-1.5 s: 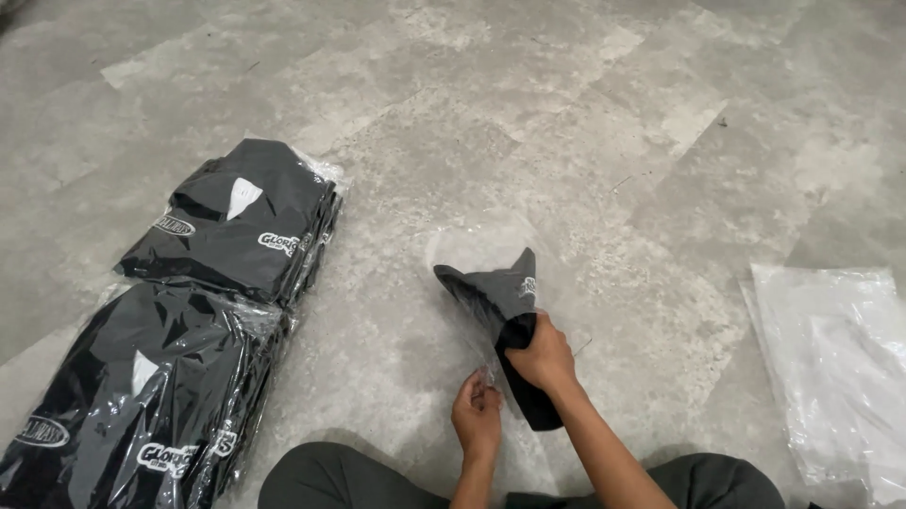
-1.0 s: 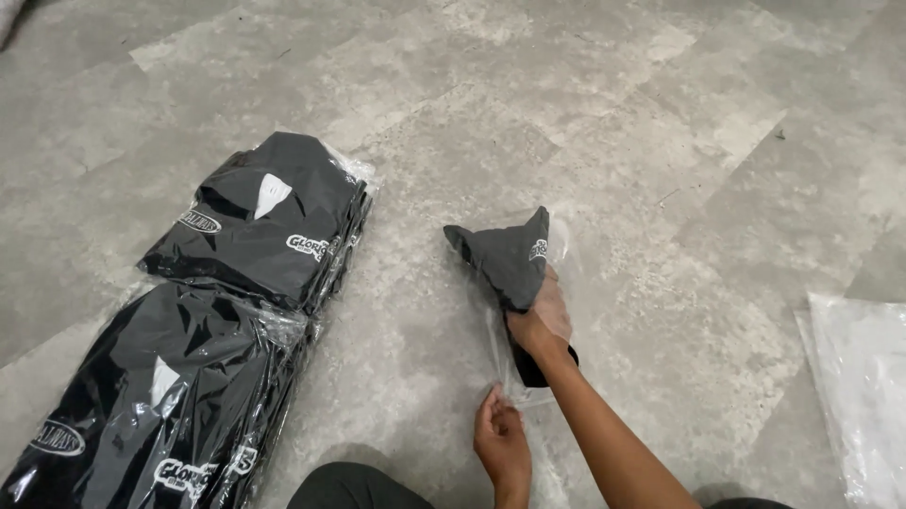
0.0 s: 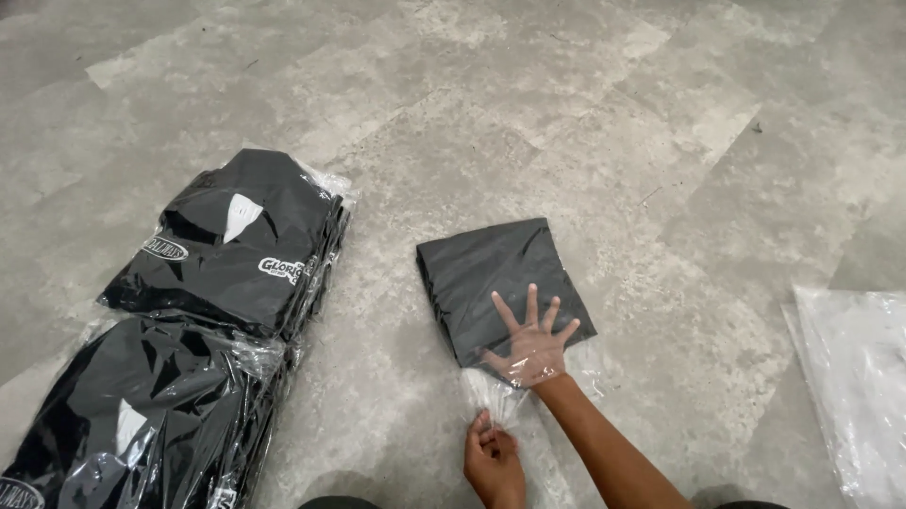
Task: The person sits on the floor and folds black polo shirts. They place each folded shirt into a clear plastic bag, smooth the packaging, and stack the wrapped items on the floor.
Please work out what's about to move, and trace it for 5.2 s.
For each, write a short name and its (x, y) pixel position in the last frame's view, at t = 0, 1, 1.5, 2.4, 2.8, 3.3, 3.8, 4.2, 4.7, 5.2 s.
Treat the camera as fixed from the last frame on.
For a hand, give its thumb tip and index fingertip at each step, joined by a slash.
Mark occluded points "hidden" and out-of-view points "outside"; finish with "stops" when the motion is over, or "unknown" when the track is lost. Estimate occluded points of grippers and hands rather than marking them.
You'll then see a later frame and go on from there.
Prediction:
folded black polo shirt: (501, 293) (526, 313) (527, 312) (524, 319) (525, 320) (524, 320) (523, 315) stops
clear plastic bag: (505, 310) (528, 328) (528, 328) (524, 332) (526, 331) (523, 324) stops
left hand: (496, 431)/(486, 413) (519, 405)/(513, 375) (499, 410)/(514, 411) (481, 443)/(494, 443) (500, 446)/(497, 435) (491, 400)/(488, 406) (490, 387)/(475, 388) (469, 387)/(445, 377) (464, 388)/(444, 381) (483, 388)/(460, 377)
right hand: (474, 351)/(496, 296) (596, 411)/(607, 384) (592, 409)/(586, 399) (602, 434)/(592, 422) (607, 428)/(611, 428) (597, 387)/(604, 393) (592, 377)/(596, 377) (597, 373)/(604, 365) (632, 342)/(624, 348) (614, 364)/(617, 348)

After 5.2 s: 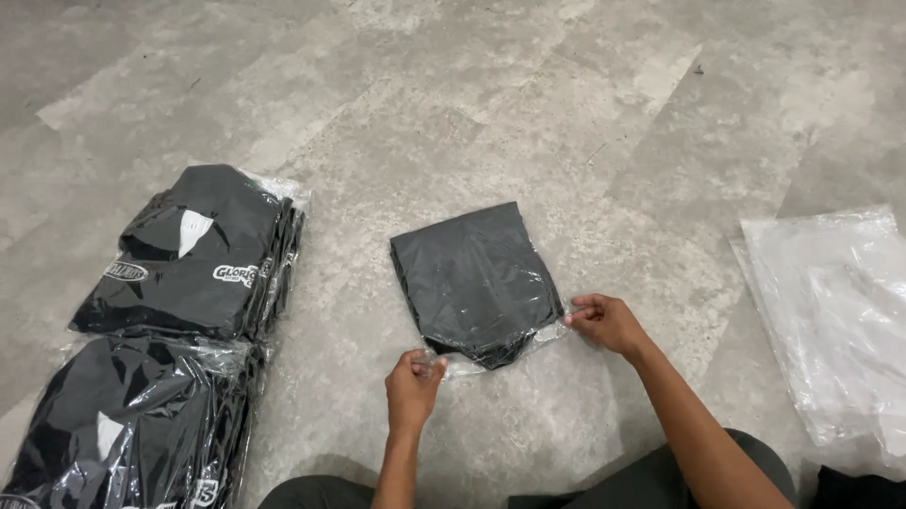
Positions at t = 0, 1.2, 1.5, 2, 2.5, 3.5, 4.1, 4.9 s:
folded black polo shirt: (474, 283) (493, 329) (496, 331) (501, 335) (499, 333) (501, 335) stops
clear plastic bag: (476, 288) (493, 337) (496, 340) (501, 342) (498, 339) (501, 341) stops
left hand: (444, 360)/(425, 353) (426, 406)/(418, 406) (433, 408)/(424, 408) (456, 411)/(447, 409) (454, 412)/(448, 412) (464, 408)/(456, 409) (487, 423)/(456, 415) (465, 453)/(423, 376)
right hand: (567, 320)/(571, 305) (577, 377)/(578, 375) (582, 378)/(582, 372) (571, 387)/(585, 376) (576, 370)/(573, 375) (562, 388)/(566, 379) (551, 406)/(581, 366) (574, 386)/(605, 347)

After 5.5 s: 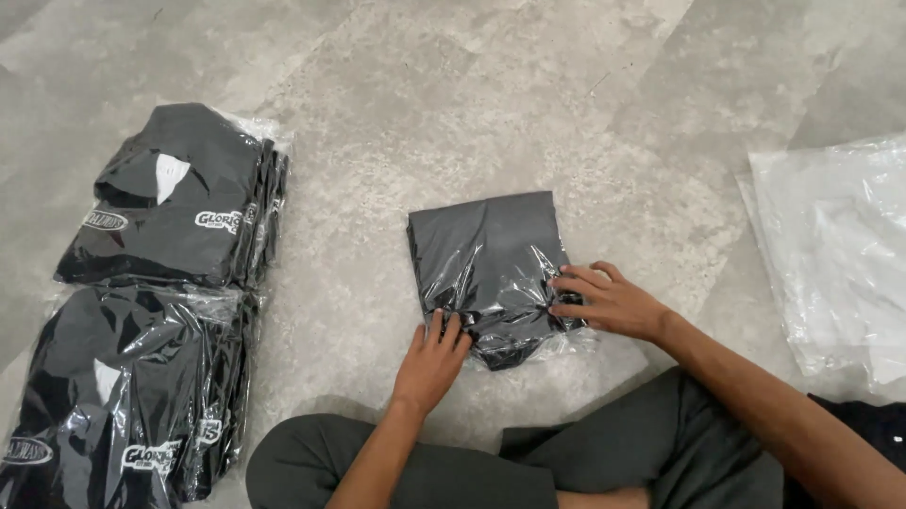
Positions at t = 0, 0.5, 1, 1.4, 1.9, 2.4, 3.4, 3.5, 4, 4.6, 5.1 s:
folded black polo shirt: (491, 274) (510, 317) (519, 307) (520, 316) (510, 309) (511, 309) (510, 316) (514, 312) (511, 334) (188, 414) outside
clear plastic bag: (493, 280) (515, 321) (519, 305) (520, 314) (511, 306) (511, 306) (510, 313) (514, 309) (510, 329) (186, 413) outside
left hand: (451, 355)/(457, 342) (456, 364)/(457, 369) (458, 258)/(458, 262) (457, 245)/(452, 236) (493, 326)/(478, 291) (513, 338)/(497, 296) (492, 331)/(454, 293) (464, 327)/(425, 311) (436, 317)/(424, 314) (58, 410)/(58, 396) outside
right hand: (586, 311)/(556, 309) (605, 341)/(582, 322) (571, 256)/(563, 266) (577, 246)/(579, 240) (535, 330)/(538, 284) (514, 342)/(518, 291) (545, 314)/(559, 271) (574, 296)/(602, 269) (553, 308)/(551, 312) (242, 378)/(257, 380) outside

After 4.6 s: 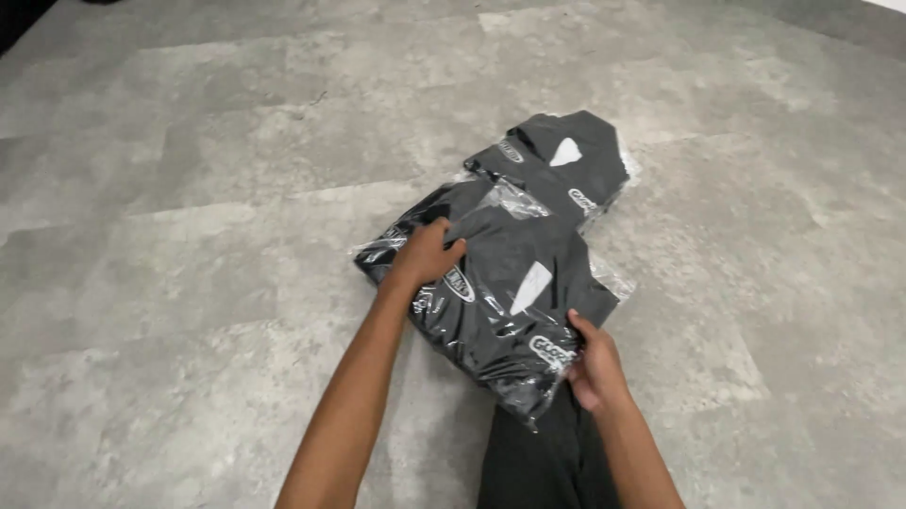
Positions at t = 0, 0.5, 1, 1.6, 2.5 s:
folded black polo shirt: (510, 303) (321, 380) (359, 379) (369, 366) (382, 346)
clear plastic bag: (510, 301) (323, 377) (359, 379) (369, 366) (382, 346)
left hand: (464, 242)/(450, 232) (277, 327)/(273, 328) (325, 327)/(321, 312) (342, 309)/(338, 298) (384, 285)/(373, 260)
right hand: (566, 310)/(555, 318) (361, 402)/(372, 407) (401, 391)/(408, 401) (417, 370)/(428, 382) (445, 357)/(485, 343)

